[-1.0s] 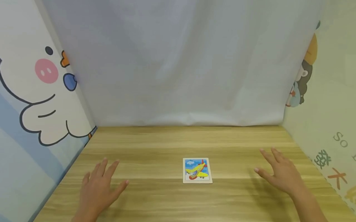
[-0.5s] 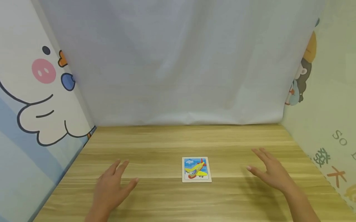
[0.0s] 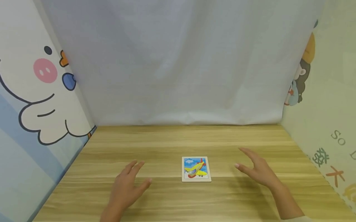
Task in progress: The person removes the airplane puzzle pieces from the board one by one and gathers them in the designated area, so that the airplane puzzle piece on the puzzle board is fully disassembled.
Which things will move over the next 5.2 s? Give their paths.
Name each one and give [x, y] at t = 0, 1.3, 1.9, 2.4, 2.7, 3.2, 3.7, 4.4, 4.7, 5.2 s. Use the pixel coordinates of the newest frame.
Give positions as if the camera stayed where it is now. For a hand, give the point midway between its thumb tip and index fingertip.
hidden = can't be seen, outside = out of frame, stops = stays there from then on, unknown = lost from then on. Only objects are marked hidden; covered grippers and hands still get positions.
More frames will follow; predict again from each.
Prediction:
left hand: [148, 167] [182, 167] [191, 169] [193, 172] [196, 175] stops
right hand: [231, 154] [204, 155] [199, 152] [195, 152] [191, 152] [186, 156] stops

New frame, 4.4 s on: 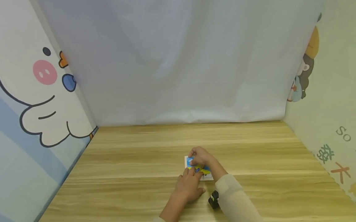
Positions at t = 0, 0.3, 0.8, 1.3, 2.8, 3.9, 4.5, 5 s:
blue puzzle piece with white cloud: [190, 161] [190, 160] [190, 159] [192, 156] [213, 153] stops
right hand: [187, 158] [187, 157] [187, 155] [189, 152] [210, 147] [211, 146] [212, 144] [206, 144]

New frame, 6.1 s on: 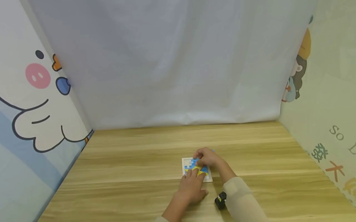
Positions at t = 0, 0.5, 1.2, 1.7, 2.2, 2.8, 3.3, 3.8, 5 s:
blue sky puzzle piece: [194, 162] [194, 162] [194, 161] [194, 161] [194, 160] [193, 161] [193, 160] [194, 160] [202, 160]
right hand: [192, 158] [192, 159] [192, 159] [192, 159] [191, 158] [190, 158] [190, 158] [191, 157] [200, 155]

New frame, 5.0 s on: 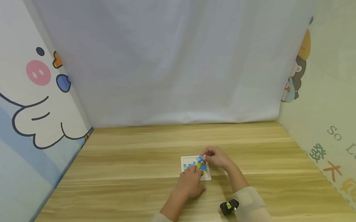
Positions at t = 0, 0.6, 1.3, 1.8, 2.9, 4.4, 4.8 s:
blue sky puzzle piece: [201, 158] [213, 155] [221, 152] [222, 151] stops
right hand: [199, 154] [210, 150] [218, 147] [219, 146] [219, 145] [199, 155] [197, 158]

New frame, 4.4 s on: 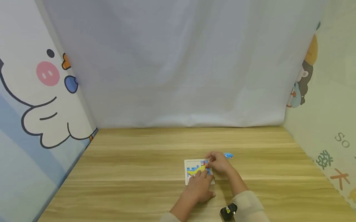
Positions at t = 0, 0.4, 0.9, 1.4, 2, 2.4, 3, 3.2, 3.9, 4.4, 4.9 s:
puzzle piece with red airplane tail: [204, 163] [204, 164] [205, 163] [205, 163] [208, 163] [208, 162] [214, 159] [219, 157] [232, 156] [240, 155] [242, 155]
right hand: [202, 158] [201, 161] [201, 160] [203, 158] [206, 157] [207, 157] [211, 154] [216, 152] [228, 151] [236, 150] [236, 149]

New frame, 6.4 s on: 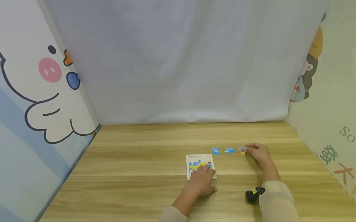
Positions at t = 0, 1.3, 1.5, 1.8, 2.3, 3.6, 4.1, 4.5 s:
left hand: [212, 176] [212, 176] [212, 176] [212, 175] [211, 176] [202, 179] stops
right hand: [239, 146] [238, 145] [236, 146] [235, 148] [234, 148] [208, 150] [198, 151] [193, 155]

